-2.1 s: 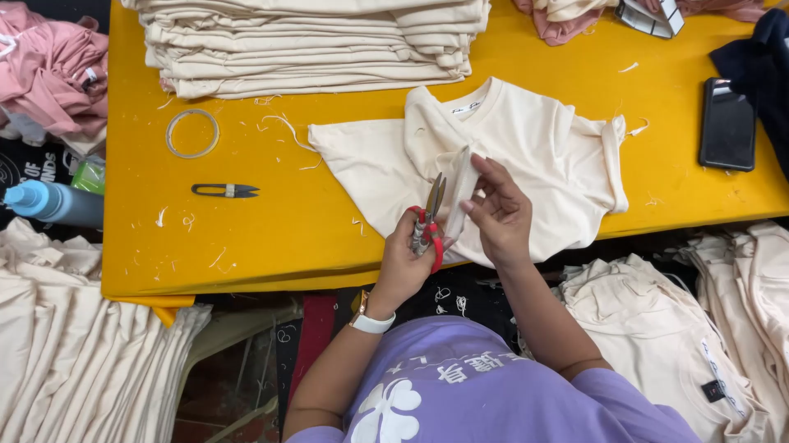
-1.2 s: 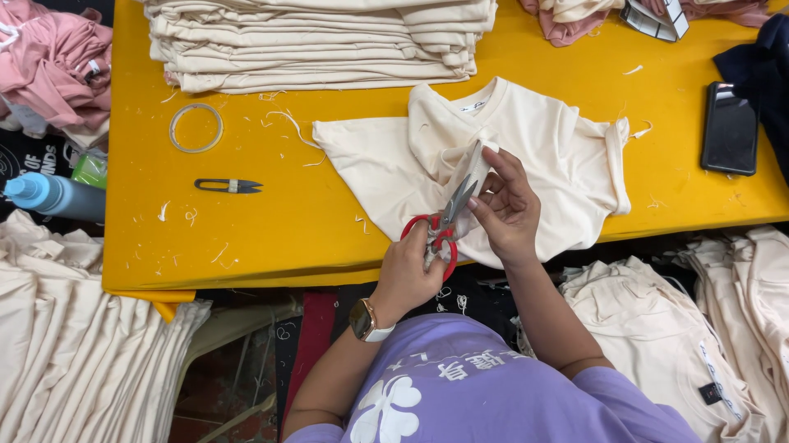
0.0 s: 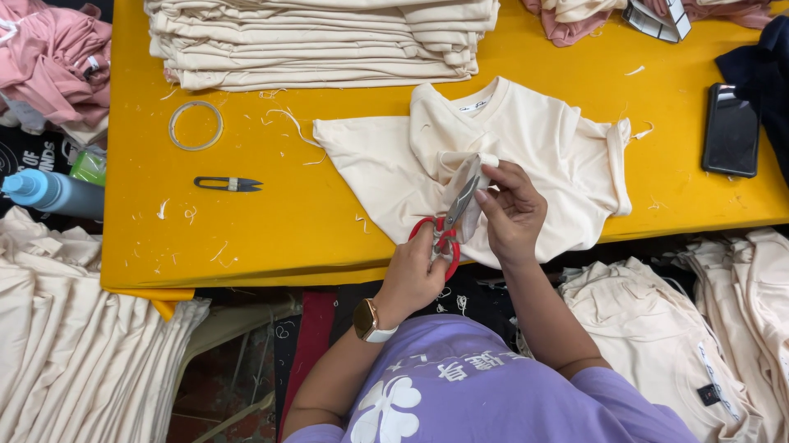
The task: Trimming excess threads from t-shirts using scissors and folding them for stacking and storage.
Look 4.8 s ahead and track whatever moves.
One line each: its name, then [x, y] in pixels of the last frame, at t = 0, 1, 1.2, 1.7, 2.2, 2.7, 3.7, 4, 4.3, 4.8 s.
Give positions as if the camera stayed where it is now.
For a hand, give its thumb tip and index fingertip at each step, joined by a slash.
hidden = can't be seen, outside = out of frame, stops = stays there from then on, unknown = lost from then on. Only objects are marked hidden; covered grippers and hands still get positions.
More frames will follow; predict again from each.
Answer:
left hand: [439, 259]/[441, 239] [452, 249]/[449, 226] [449, 254]/[450, 229] [452, 251]/[451, 223] [437, 249]/[436, 216] [448, 257]/[445, 230] [441, 256]/[442, 231] [444, 250]/[446, 218] [445, 250]/[442, 216] [445, 254]/[443, 224]
right hand: [480, 194]/[491, 167] [473, 200]/[494, 156] [478, 198]/[497, 161] [471, 199]/[494, 155] [474, 200]/[497, 150] [477, 195]/[499, 154] [469, 200]/[494, 153] [466, 201]/[490, 155] [477, 195]/[498, 156] [473, 195]/[496, 152]

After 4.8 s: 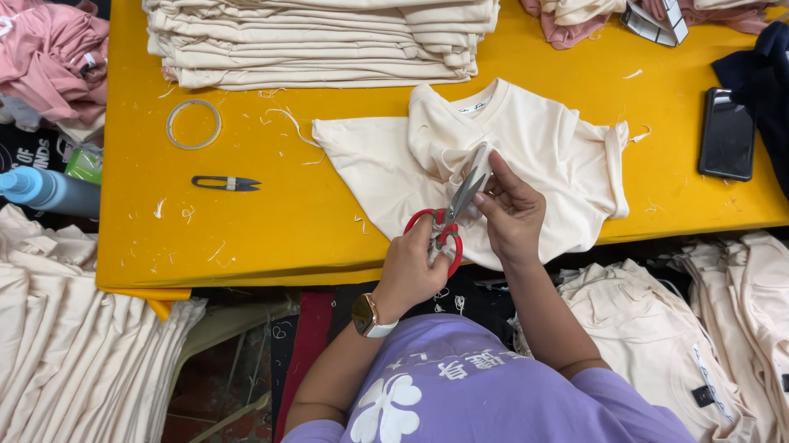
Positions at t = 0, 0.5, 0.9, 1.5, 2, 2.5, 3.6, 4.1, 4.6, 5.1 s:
red-handled scissors: [448, 219] [448, 222] [392, 195] [247, 206] stops
cream t-shirt: [483, 171] [483, 171] [482, 170] [492, 173] [507, 165] [456, 108] [442, 124] [427, 143] [455, 110] [460, 104]
left hand: [444, 256]/[442, 226] [448, 253]/[448, 228] [397, 216]/[385, 196] [438, 221]/[411, 179] [129, 126]/[91, 86] [220, 18]/outside [301, 224]/[307, 209] [248, 194]/[252, 174] [202, 148]/[208, 133] [202, 156]/[218, 139]
right hand: [472, 197]/[496, 154] [472, 198]/[497, 158] [477, 192]/[497, 151] [592, 215]/[610, 243] outside [705, 57]/outside [618, 181]/[622, 172] [621, 168]/[609, 165] [674, 148]/[669, 128] [685, 148]/[678, 123]

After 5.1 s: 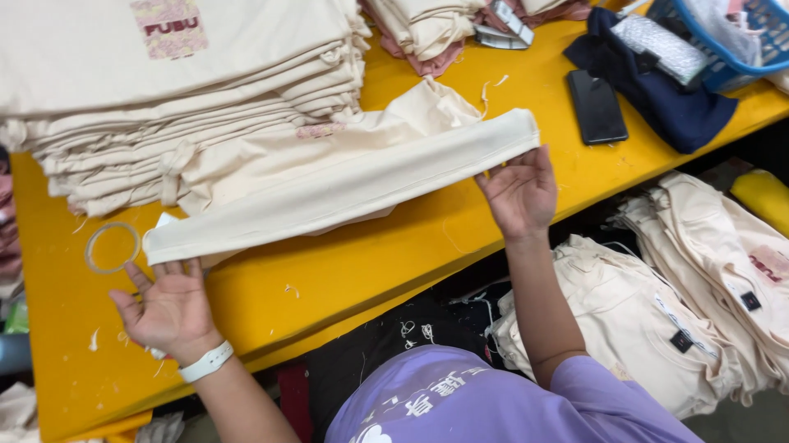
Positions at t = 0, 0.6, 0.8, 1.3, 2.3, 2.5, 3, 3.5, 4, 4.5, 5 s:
red-handled scissors: [158, 352] [158, 352] [158, 352] [158, 352] [158, 352] [158, 352] [158, 352] [162, 314] [206, 282] [339, 244] [319, 248]
cream t-shirt: [339, 172] [348, 176] [349, 174] [351, 193] [339, 199] [334, 198] [339, 189] [346, 174] [325, 187] stops
left hand: [113, 293]/[127, 271] [135, 314]/[118, 275] [158, 315]/[127, 271] [177, 338]/[209, 274] [165, 304]/[135, 291] [159, 304]/[129, 285] [129, 227]/[94, 202] [183, 325]/[174, 315] [242, 282]/[228, 275] [378, 242]/[358, 240] [352, 249]/[339, 235]
right hand: [545, 148]/[529, 130] [586, 126]/[548, 101] [584, 125]/[551, 97] [561, 132]/[540, 118] [590, 156]/[554, 186] [587, 157]/[548, 192] [510, 153]/[519, 121] [427, 212]/[416, 175] [396, 235]/[395, 189] [393, 237]/[399, 192] [389, 237]/[399, 193]

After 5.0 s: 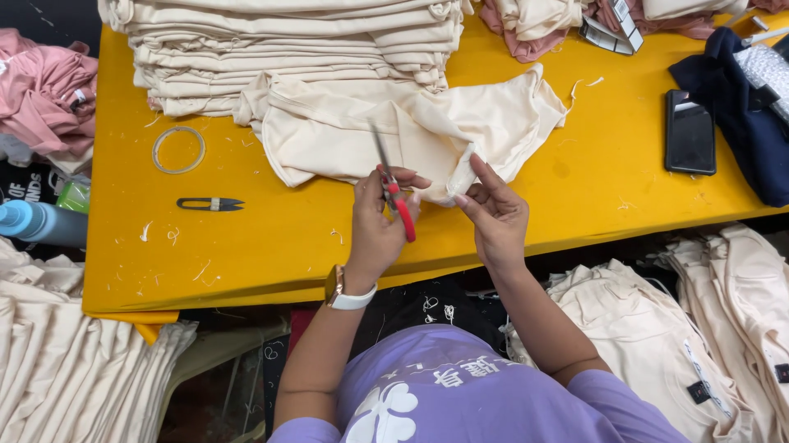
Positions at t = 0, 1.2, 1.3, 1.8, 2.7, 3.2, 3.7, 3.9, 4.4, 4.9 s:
red-handled scissors: [392, 188] [417, 224] [416, 226] [424, 188] [394, 233] [405, 231] [396, 215] [403, 206] [426, 193] [431, 190]
left hand: [416, 200]/[409, 182] [406, 254]/[408, 226] [405, 257]/[407, 231] [438, 197]/[430, 185] [383, 258]/[389, 220] [396, 258]/[399, 228] [413, 237]/[411, 212] [425, 215]/[419, 194] [429, 209]/[427, 189] [427, 208]/[427, 186]
right hand: [451, 200]/[474, 159] [451, 201]/[477, 159] [452, 199]/[478, 158] [444, 203]/[468, 164] [451, 200]/[478, 157] [447, 206]/[472, 164] [446, 203]/[466, 165] [443, 207]/[463, 168] [440, 210]/[454, 174] [438, 212]/[448, 177]

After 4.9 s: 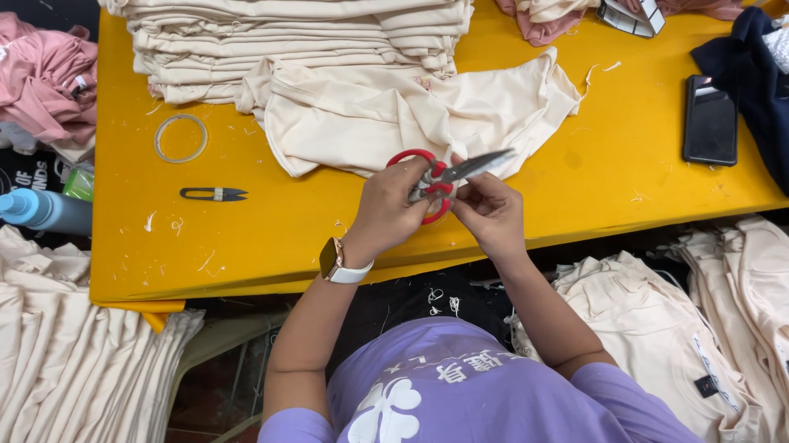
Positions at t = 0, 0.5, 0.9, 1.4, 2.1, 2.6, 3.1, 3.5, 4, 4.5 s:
red-handled scissors: [439, 181] [437, 183] [385, 212] [379, 188] [413, 155] [399, 166] [379, 162] [419, 182] [413, 220] [430, 221]
left hand: [434, 199]/[434, 176] [435, 201]/[434, 179] [363, 227]/[373, 204] [376, 210]/[375, 192] [430, 167]/[419, 153] [429, 171]/[416, 164] [413, 166]/[397, 159] [446, 187]/[432, 177] [426, 241]/[414, 218] [433, 243]/[430, 230]
right hand: [445, 203]/[456, 166] [442, 203]/[455, 164] [447, 202]/[461, 158] [449, 201]/[464, 159] [449, 196]/[462, 161] [450, 200]/[464, 166] [453, 199]/[469, 165] [450, 196]/[462, 167] [452, 193]/[468, 157] [454, 196]/[471, 160]

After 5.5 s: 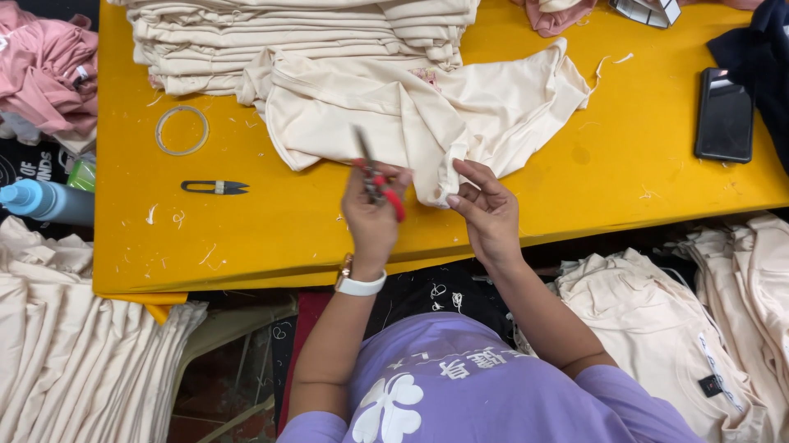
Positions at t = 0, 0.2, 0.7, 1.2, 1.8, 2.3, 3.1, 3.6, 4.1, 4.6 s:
red-handled scissors: [375, 178] [374, 186] [415, 220] [390, 214] [402, 195] [426, 205] [395, 218] [409, 224] [399, 187] [411, 213]
left hand: [412, 173]/[395, 172] [412, 191]/[394, 182] [424, 239]/[413, 223] [423, 225]/[411, 210] [430, 197]/[418, 188] [433, 201]/[429, 189] [401, 228]/[392, 213] [399, 246]/[400, 227] [432, 200]/[413, 187] [422, 227]/[410, 218]
right hand: [448, 200]/[456, 167] [450, 201]/[452, 174] [453, 200]/[468, 164] [456, 200]/[471, 168] [442, 200]/[459, 169] [443, 198]/[461, 170] [445, 196]/[464, 166] [444, 201]/[461, 170] [441, 203]/[459, 170] [441, 214]/[441, 179]

